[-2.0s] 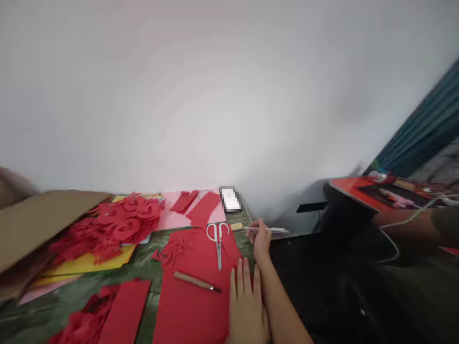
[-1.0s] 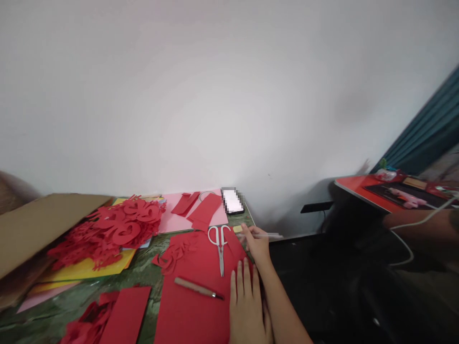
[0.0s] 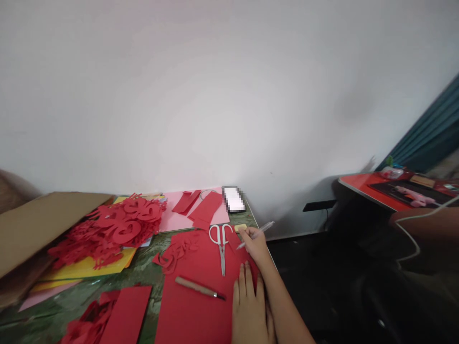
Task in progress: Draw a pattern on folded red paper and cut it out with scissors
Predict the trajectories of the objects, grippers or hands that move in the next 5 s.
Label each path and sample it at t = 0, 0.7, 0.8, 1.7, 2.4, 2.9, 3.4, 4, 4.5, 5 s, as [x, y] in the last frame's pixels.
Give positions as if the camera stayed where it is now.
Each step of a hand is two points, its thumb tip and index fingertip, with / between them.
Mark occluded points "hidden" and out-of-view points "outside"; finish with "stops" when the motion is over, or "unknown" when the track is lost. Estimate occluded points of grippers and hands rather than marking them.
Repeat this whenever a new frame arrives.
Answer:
white pen: [256, 234] [254, 236] [253, 236] [254, 236] [253, 235] [254, 235] [255, 242] [265, 251] [259, 258] [261, 260]
yellow eraser: [240, 227] [240, 227] [240, 227] [240, 227] [240, 227] [240, 227] [240, 227] [243, 234] [237, 251] [237, 252]
left hand: [262, 308]/[261, 275] [260, 309]/[261, 273] [260, 310]/[260, 273] [261, 314]/[262, 277] [262, 315]/[261, 276] [267, 309]/[261, 273] [264, 308]/[256, 272] [264, 307]/[253, 269] [273, 314]/[254, 271] [269, 313]/[254, 271]
right hand: [240, 228]/[246, 242] [238, 233]/[247, 243] [238, 233]/[247, 243] [238, 232]/[247, 242] [238, 232]/[247, 242] [239, 231]/[247, 241] [245, 228]/[245, 228] [242, 238]/[248, 232] [242, 255]/[239, 249] [243, 257]/[239, 252]

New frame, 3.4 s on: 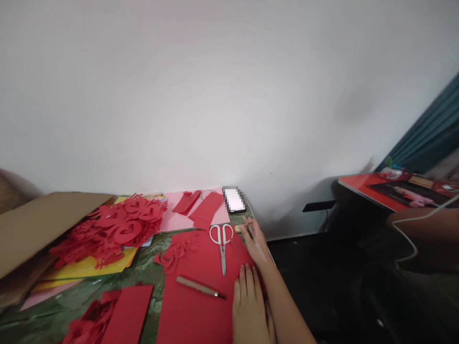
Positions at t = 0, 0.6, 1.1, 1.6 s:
white pen: [255, 242] [265, 251] [260, 258] [261, 260]
yellow eraser: [240, 228] [243, 233] [238, 251] [237, 252]
left hand: [264, 307]/[256, 271] [264, 306]/[254, 268] [273, 313]/[254, 270] [270, 312]/[255, 271]
right hand: [246, 228]/[245, 228] [243, 237]/[248, 232] [242, 254]/[239, 249] [244, 256]/[240, 251]

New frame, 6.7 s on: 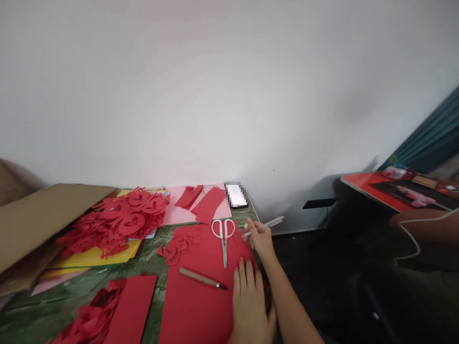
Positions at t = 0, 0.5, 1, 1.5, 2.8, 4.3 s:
white pen: [263, 226] [255, 227] stops
right hand: [247, 221]/[247, 233] [237, 227]/[247, 238] stops

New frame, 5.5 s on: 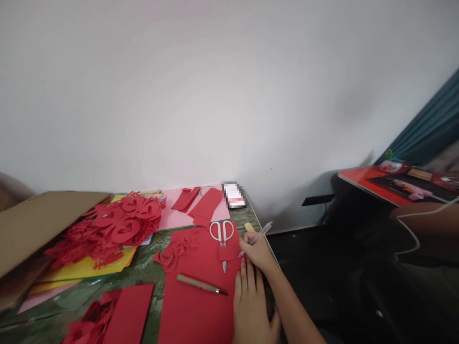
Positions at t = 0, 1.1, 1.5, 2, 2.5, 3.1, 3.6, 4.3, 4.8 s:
white pen: [256, 238] [259, 237] [258, 237] [257, 238] [275, 234] [266, 234] [261, 234] stops
left hand: [274, 310]/[259, 268] [275, 309]/[259, 268] [275, 308]/[259, 267] [276, 307]/[260, 267] [275, 301]/[262, 276] stops
right hand: [240, 241]/[249, 248] [243, 238]/[251, 246] [243, 239]/[251, 245] [243, 240]/[253, 246] [259, 222]/[255, 235] [246, 227]/[255, 243] [243, 230]/[252, 244] [245, 234]/[253, 245] [245, 235]/[254, 245]

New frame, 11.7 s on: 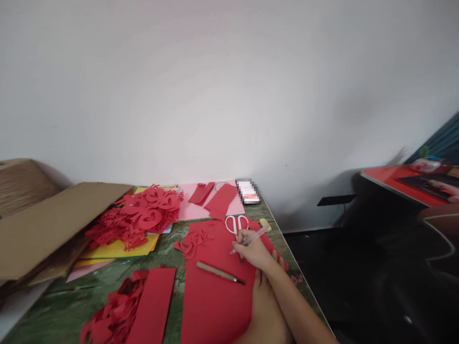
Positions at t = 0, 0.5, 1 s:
white pen: [250, 240] [249, 242] [299, 241]
right hand: [233, 244]/[241, 245] [238, 248]/[244, 247] [282, 220]/[283, 230]

